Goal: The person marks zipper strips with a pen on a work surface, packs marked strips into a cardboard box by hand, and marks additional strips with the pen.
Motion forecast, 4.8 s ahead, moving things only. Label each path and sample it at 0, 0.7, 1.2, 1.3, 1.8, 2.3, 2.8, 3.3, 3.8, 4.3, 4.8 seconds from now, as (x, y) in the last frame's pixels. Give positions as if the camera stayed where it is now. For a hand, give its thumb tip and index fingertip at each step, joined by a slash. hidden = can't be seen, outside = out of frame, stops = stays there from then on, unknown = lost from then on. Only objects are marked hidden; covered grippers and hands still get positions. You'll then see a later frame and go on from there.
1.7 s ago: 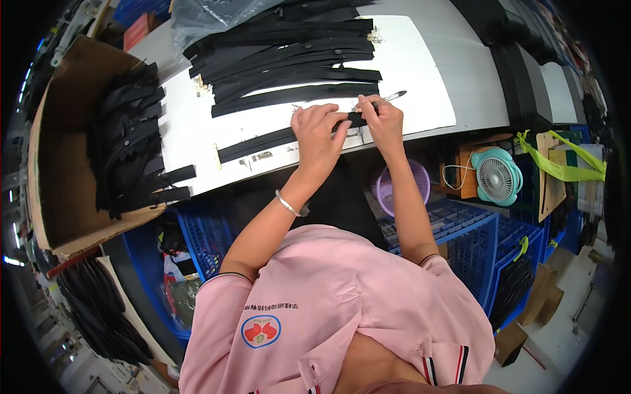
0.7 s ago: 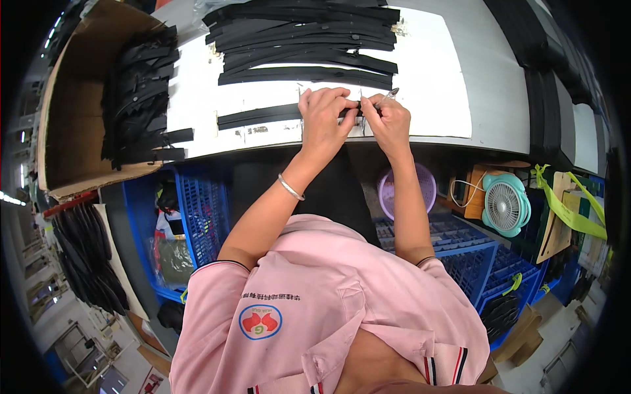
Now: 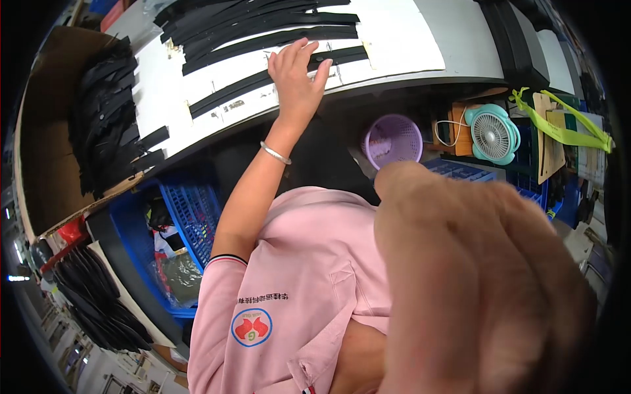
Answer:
marking pen: hidden hidden hidden hidden (471, 283) (146, 126) (117, 111) (106, 119) (81, 87) (89, 85) (96, 88)
black zipper strip: (270, 77) (253, 42) hidden hidden hidden hidden hidden hidden hidden hidden hidden
stack of black zipper strips: (254, 20) (254, 20) outside outside outside stops
left hand: (328, 63)/(318, 49) (304, 31)/(286, 2) outside outside (248, 45)/(230, 22) (119, 145)/(108, 173) (119, 144)/(111, 170) (106, 139)/(106, 159) (109, 138)/(100, 161) unknown
right hand: (463, 384)/(437, 392) (453, 369)/(443, 372) (496, 250)/(491, 250) (485, 217)/(479, 215) (376, 324)/(352, 332) (183, 319)/(169, 324) (113, 120)/(114, 111) (100, 127)/(105, 108) (83, 93)/(71, 74) (97, 98)/(87, 74) (106, 97)/(92, 79)

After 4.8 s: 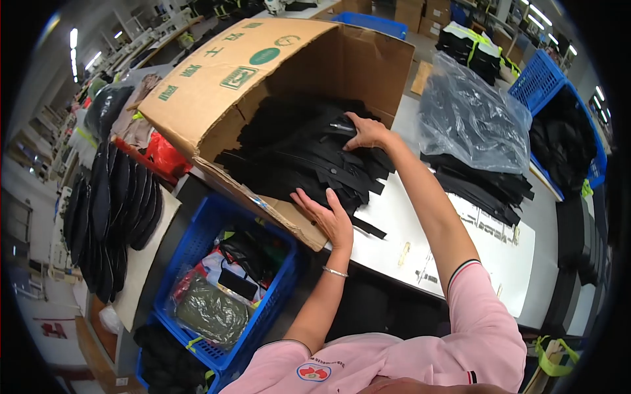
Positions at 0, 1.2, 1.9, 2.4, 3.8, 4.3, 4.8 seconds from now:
marking pen: (345, 128) (366, 210) (437, 255) (411, 267) (486, 309) (489, 296) (457, 261)
large bunch of black zipper strips: (314, 160) (334, 171) (351, 200) stops
black zipper strip: hidden hidden (374, 238) (370, 239) (461, 280) stops
left hand: (329, 189)/(297, 189) (379, 222)/(344, 213) (384, 268)/(369, 247) (402, 258)/(396, 235) (420, 286)/(422, 261) stops
right hand: (349, 150)/(347, 115) (375, 212)/(362, 179) (430, 250)/(436, 236) (423, 261)/(426, 254) (487, 302)/(495, 293) (483, 280)/(467, 282) (435, 257)/(433, 256)

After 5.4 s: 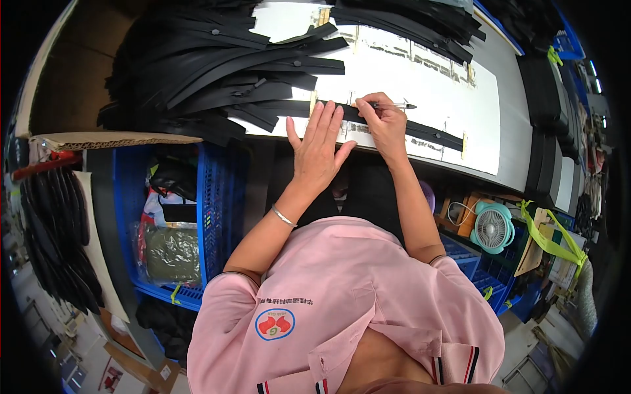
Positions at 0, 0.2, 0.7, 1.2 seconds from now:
marking pen: (389, 105) (389, 106) (386, 108) (375, 111)
right hand: (358, 102)/(358, 103) (358, 102)/(359, 104) (358, 105)/(358, 107) (351, 111)/(352, 114)

